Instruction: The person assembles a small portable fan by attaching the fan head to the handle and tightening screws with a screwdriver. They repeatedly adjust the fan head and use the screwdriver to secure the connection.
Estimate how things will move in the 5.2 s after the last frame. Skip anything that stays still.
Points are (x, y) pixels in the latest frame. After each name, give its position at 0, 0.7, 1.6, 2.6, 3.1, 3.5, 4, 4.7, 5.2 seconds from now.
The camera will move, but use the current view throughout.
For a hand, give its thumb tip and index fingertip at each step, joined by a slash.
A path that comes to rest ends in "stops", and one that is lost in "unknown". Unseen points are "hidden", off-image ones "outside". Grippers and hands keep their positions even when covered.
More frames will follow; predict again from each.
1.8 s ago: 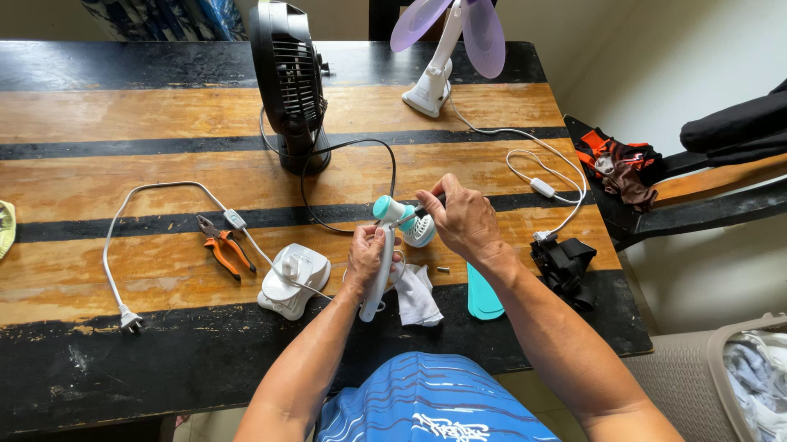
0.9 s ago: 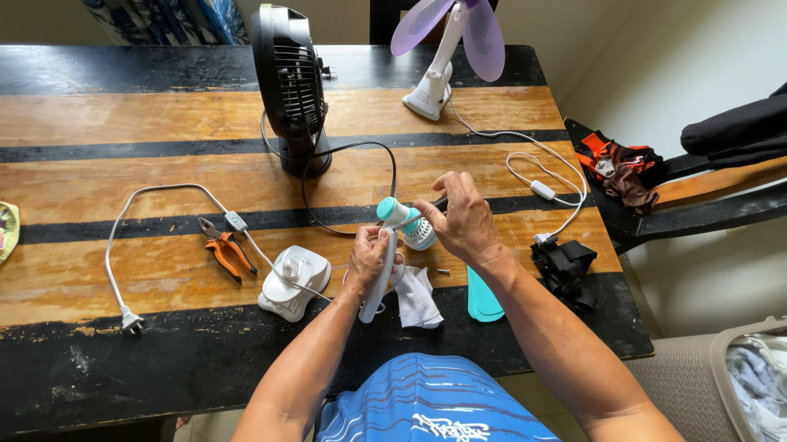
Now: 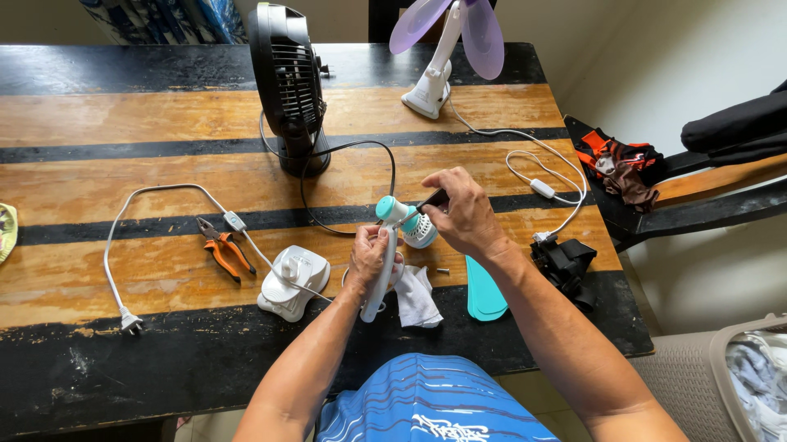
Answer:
black-handled screwdriver: (427, 206) (431, 216) (431, 212) (429, 212) (431, 203) (427, 209) (428, 215) (428, 210) (436, 219)
right hand: (424, 206)/(427, 186) (433, 201)/(446, 208) (423, 210)/(426, 197) (426, 199)/(441, 191) (414, 208)/(428, 184) (425, 206)/(422, 193) (432, 212)/(434, 204) (427, 199)/(439, 191) (459, 219)/(448, 213)

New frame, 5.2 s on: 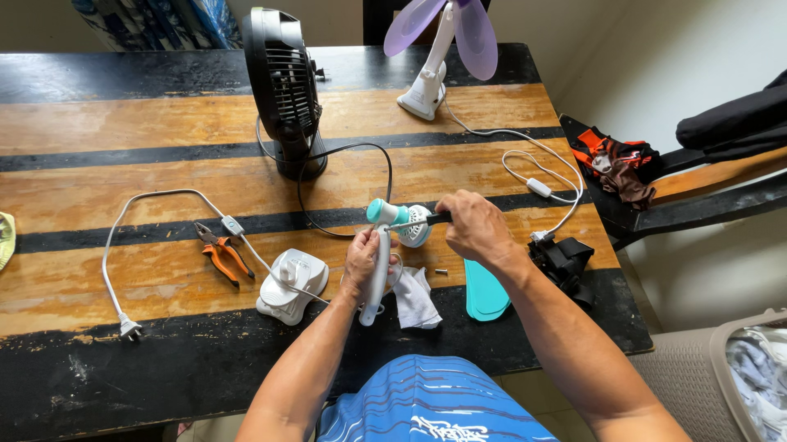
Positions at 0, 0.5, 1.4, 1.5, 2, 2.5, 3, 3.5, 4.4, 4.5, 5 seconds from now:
white and teal fan head with handle: (385, 233) (381, 232) (401, 228) (402, 227) (390, 230) (395, 234) (382, 234) (363, 235) (390, 220) stops
black-handled screwdriver: (432, 220) (459, 215) (438, 237) (438, 237) (438, 239) (439, 241) (440, 243) (432, 223) (459, 202) stops
left hand: (374, 231)/(383, 230) (371, 229)/(381, 226) (421, 245)/(400, 225) (422, 245)/(400, 225) (368, 219)/(392, 224) (377, 224)/(401, 230) (360, 225)/(382, 232) (342, 225)/(363, 229) (407, 238)/(386, 217) (405, 239)/(387, 220) (398, 226)/(377, 211)
right hand: (453, 220)/(443, 214) (472, 228)/(473, 220) (438, 253)/(447, 235) (437, 251)/(447, 230) (420, 235)/(415, 209) (401, 244)/(390, 228) (442, 211)/(448, 204) (440, 233)/(450, 233) (484, 193)/(474, 199) stops

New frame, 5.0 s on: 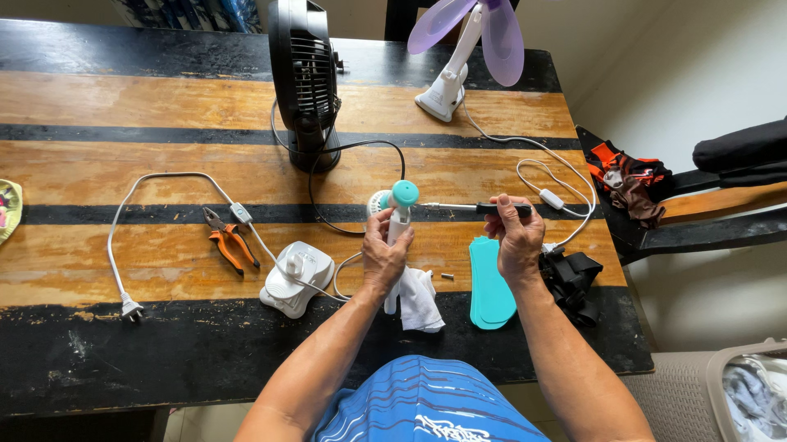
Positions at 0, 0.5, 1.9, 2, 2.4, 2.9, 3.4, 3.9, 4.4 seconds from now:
white and teal fan head with handle: (398, 222) (403, 226) (396, 228) (395, 228) (397, 228) (398, 232) (393, 237) stops
black-handled screwdriver: (480, 209) (479, 211) (449, 213) (449, 214) (450, 213) (450, 218) (443, 224) stops
left hand: (411, 228)/(392, 211) (418, 235)/(395, 220) (383, 215)/(389, 222) (384, 215)/(390, 220) (387, 216)/(393, 222) (388, 220)/(393, 225) (384, 223)/(389, 228) (402, 249)/(387, 230) (403, 253)/(389, 234)
right hand: (505, 199)/(495, 204) (503, 200)/(495, 208) (469, 202)/(464, 207) (466, 204)/(464, 208) (466, 205)/(464, 208) (461, 209)/(468, 202) (453, 217)/(459, 214) (451, 220)/(459, 213) (456, 214)/(463, 215)

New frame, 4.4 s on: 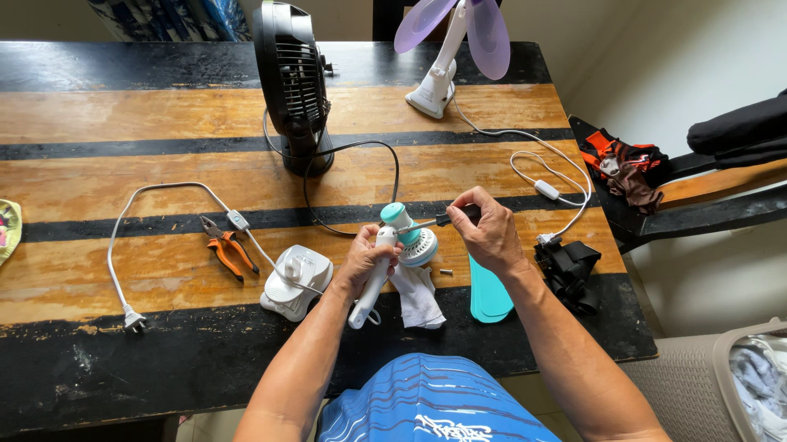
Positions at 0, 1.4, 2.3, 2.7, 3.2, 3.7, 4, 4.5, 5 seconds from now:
white and teal fan head with handle: (390, 237) (390, 234) (388, 234) (386, 234) (386, 234) (387, 234) (388, 233) (371, 222) (385, 211)
black-handled screwdriver: (440, 220) (435, 218) (437, 228) (432, 221) (432, 222) (432, 221) (432, 222) (454, 207) (443, 235)
left hand: (398, 251)/(384, 233) (395, 247)/(382, 228) (393, 249)/(381, 229) (392, 250)/(379, 230) (392, 250)/(381, 229) (394, 249)/(381, 229) (394, 249)/(381, 230) (378, 239)/(367, 215) (392, 229)/(378, 199)
right hand: (448, 208)/(455, 210) (450, 218)/(453, 194) (445, 225)/(465, 225) (444, 223)/(461, 213) (441, 225)/(460, 217) (440, 224)/(460, 214) (439, 230)/(454, 211) (477, 207)/(475, 222) (439, 241)/(455, 239)

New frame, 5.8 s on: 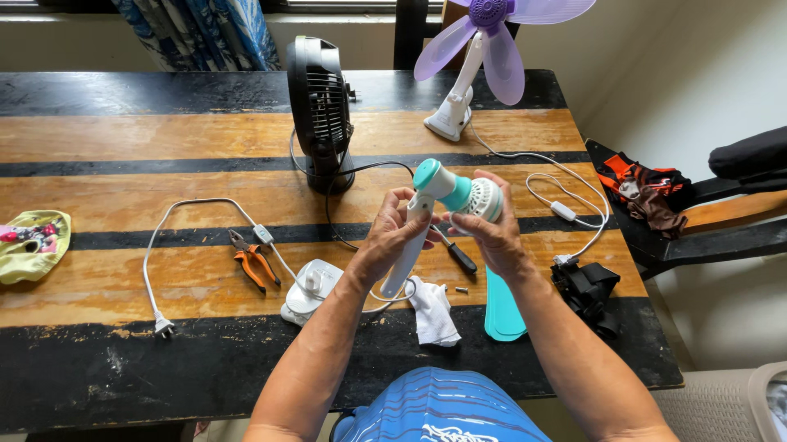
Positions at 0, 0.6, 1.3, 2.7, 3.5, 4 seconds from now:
white and teal fan head with handle: (425, 205) (441, 214) (426, 203) (424, 204) (417, 212) (427, 218)
left hand: (425, 216)/(419, 200) (446, 231)/(442, 194) (422, 211)/(419, 195) (423, 218)/(421, 195) (422, 229)/(428, 219) (426, 226)/(421, 204)
right hand: (457, 220)/(475, 171) (468, 212)/(474, 133) (469, 230)/(482, 174) (488, 218)/(486, 171) (489, 144)/(467, 131) (529, 168)/(487, 175)

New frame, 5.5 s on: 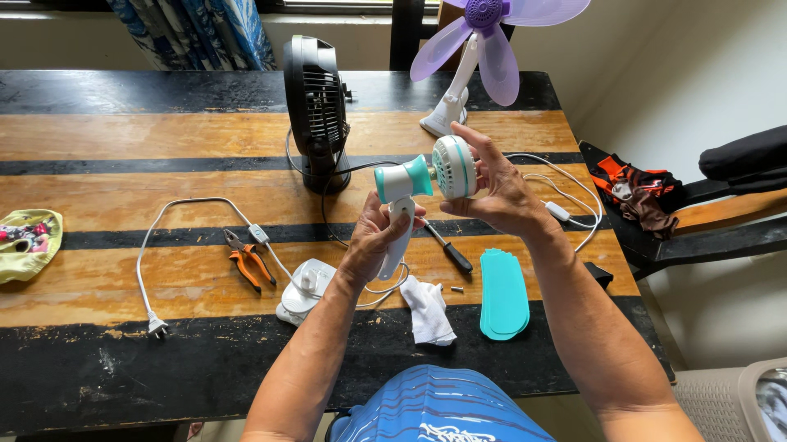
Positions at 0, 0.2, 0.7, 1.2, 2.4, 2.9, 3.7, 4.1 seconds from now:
white and teal fan head with handle: (403, 203) (401, 202) (400, 208) (386, 223) (386, 227) stops
black-handled screwdriver: (448, 247) (448, 247) (448, 247) (448, 243) (465, 220) (479, 201) (459, 211) (463, 212)
left hand: (407, 218)/(404, 188) (404, 217)/(402, 190) (396, 216)/(392, 197) (389, 226)/(382, 216) (397, 229)/(379, 218) (402, 231)/(382, 220) (396, 229)/(375, 219) (397, 231)/(375, 221)
right hand: (440, 213)/(455, 124) (446, 211)/(463, 122) (484, 188)/(483, 184) (460, 255)/(458, 245) (455, 242)/(456, 236) (460, 231)/(463, 218) (458, 230)/(469, 230) (462, 230)/(475, 232)

